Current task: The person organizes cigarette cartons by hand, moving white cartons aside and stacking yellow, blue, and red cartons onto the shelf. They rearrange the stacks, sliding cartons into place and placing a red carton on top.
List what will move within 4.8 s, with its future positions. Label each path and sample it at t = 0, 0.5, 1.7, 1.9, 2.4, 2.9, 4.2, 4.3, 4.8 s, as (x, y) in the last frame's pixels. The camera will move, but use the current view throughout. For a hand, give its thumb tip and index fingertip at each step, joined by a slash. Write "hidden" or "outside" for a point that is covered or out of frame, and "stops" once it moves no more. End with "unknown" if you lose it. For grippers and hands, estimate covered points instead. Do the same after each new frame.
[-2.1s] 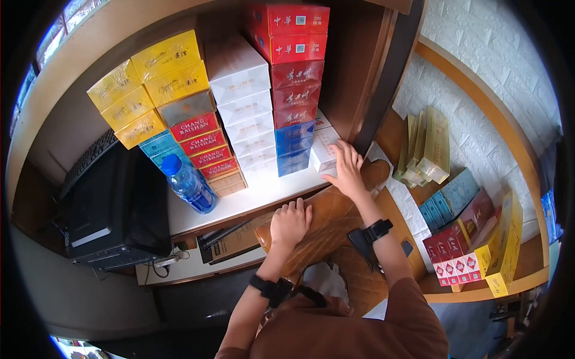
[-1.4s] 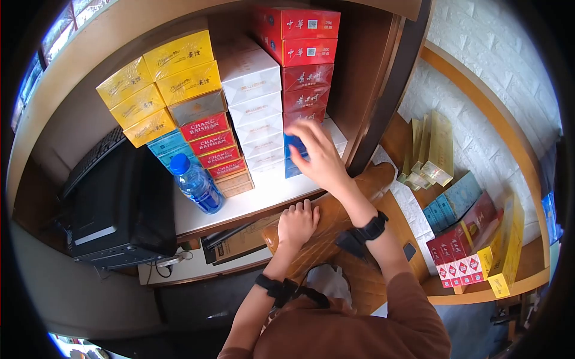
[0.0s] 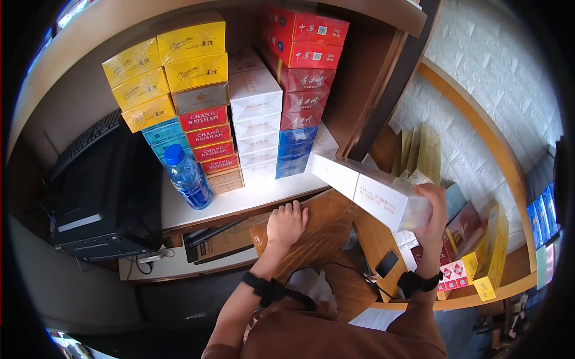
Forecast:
white cigarette carton: (367, 188) (375, 154) (330, 131) (333, 145) stops
white cigarette carton: (252, 86) (252, 86) (252, 86) (252, 86) (253, 87) (317, 190) (367, 144) (364, 151) (337, 125)
left hand: (305, 209)/(295, 210) (305, 209)/(295, 210) (305, 209)/(295, 210) (306, 209)/(296, 210) (302, 218)/(294, 211) (302, 221)/(297, 213) (306, 210)/(295, 211) stops
right hand: (395, 218)/(419, 189) (405, 174)/(420, 136) (309, 181)/(324, 151) (305, 183)/(307, 170) (252, 128)/(254, 96) (351, 258)/(367, 253) (400, 163)/(406, 131) (393, 183)/(399, 157) (328, 164)/(360, 148)

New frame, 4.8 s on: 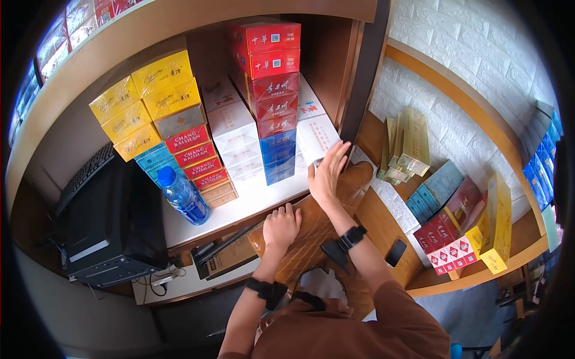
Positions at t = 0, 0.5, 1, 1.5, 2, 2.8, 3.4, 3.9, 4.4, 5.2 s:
white cigarette carton: (228, 113) (228, 113) (230, 119) (323, 206) (368, 165) (324, 117) (310, 98) stops
left hand: (299, 211)/(288, 213) (298, 211)/(288, 213) (290, 223)/(286, 217) (292, 223)/(287, 216) (298, 209)/(289, 212) stops
right hand: (313, 163)/(340, 142) (287, 165)/(291, 134) (230, 167)/(225, 141) (358, 254)/(372, 241) (410, 204)/(415, 182) (330, 151)/(343, 120) (297, 170)/(308, 143) (297, 171)/(308, 143) (295, 172)/(313, 147) (301, 173)/(309, 158)

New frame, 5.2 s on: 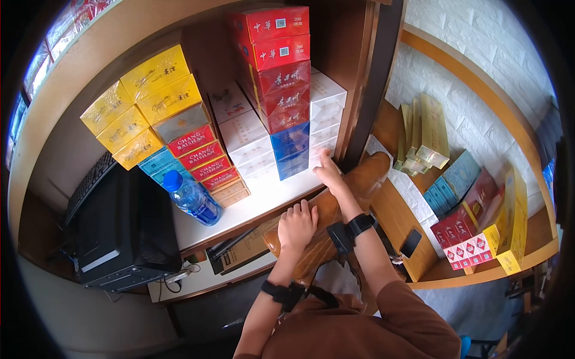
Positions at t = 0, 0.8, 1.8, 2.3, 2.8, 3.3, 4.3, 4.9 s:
white cigarette carton: (240, 126) (238, 121) (401, 190) (371, 129) (331, 78) (315, 93) stops
white cigarette carton: (256, 166) (256, 166) (256, 166) (256, 166) (256, 166) (241, 137) (340, 229) (399, 130)
right hand: (316, 166)/(323, 149) (253, 163)/(242, 141) (443, 250)/(469, 232) (413, 160)/(417, 136) (321, 130)/(336, 100) (255, 174)/(245, 156) (415, 262)/(433, 225) (442, 193)/(467, 171)

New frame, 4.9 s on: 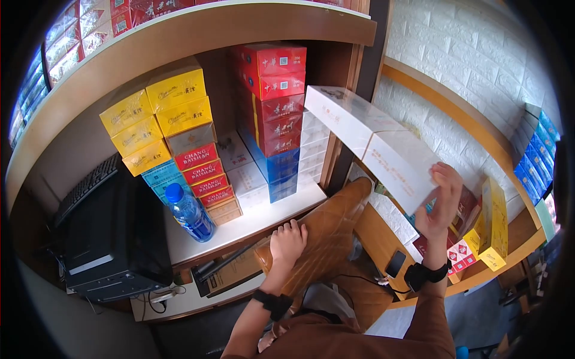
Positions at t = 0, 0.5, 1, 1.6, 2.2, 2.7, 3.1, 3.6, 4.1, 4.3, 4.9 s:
white cigarette carton: (373, 144) (341, 116) (320, 91) (305, 98) stops
white cigarette carton: (241, 169) (241, 169) (241, 169) (243, 173) (254, 193) (350, 200) (383, 131) (363, 131) (335, 86) (327, 77) (319, 74)
white cigarette carton: (254, 202) (254, 202) (254, 202) (254, 202) (254, 202) (254, 202) (254, 202) (254, 202) (254, 202) (254, 202) (242, 179)
right hand: (415, 197)/(432, 174) (358, 153)/(363, 133) (302, 137)/(317, 110) (264, 206)/(253, 196) (283, 227)/(269, 213) (406, 240)/(434, 210) (419, 187)/(455, 170) (410, 183)/(416, 173) (356, 116)/(368, 92) (333, 112)/(344, 84) (263, 208)/(251, 194)

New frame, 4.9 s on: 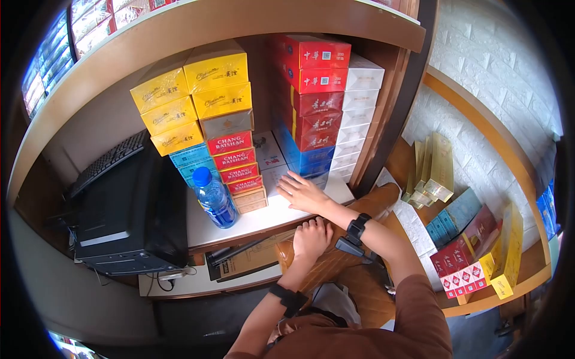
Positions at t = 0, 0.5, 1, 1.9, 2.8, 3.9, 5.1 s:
white cigarette carton: (273, 171) (273, 166) (275, 163) (419, 188) (382, 70) (370, 54) (370, 54)
left hand: (328, 225)/(317, 226) (317, 219)/(311, 220) (274, 174)/(279, 176) (407, 230)/(368, 152) (274, 66)/(275, 60) (276, 58)/(293, 61) (276, 119)/(289, 117)
right hand: (290, 202)/(280, 187) (284, 199)/(278, 180) (288, 194)/(283, 172) (426, 265)/(438, 276) (396, 96)/(419, 62) (363, 152)/(382, 144) (362, 154)/(380, 144)

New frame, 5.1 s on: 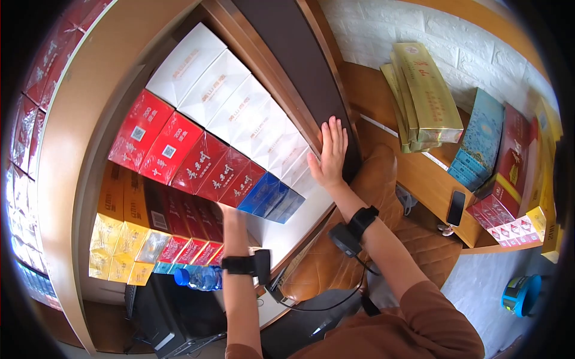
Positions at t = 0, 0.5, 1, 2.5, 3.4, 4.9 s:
left hand: (200, 181)/(212, 164) (222, 187)/(231, 175) (230, 198)/(246, 183) (216, 175)/(223, 166) (164, 155)/(169, 140) (226, 182)/(236, 173)

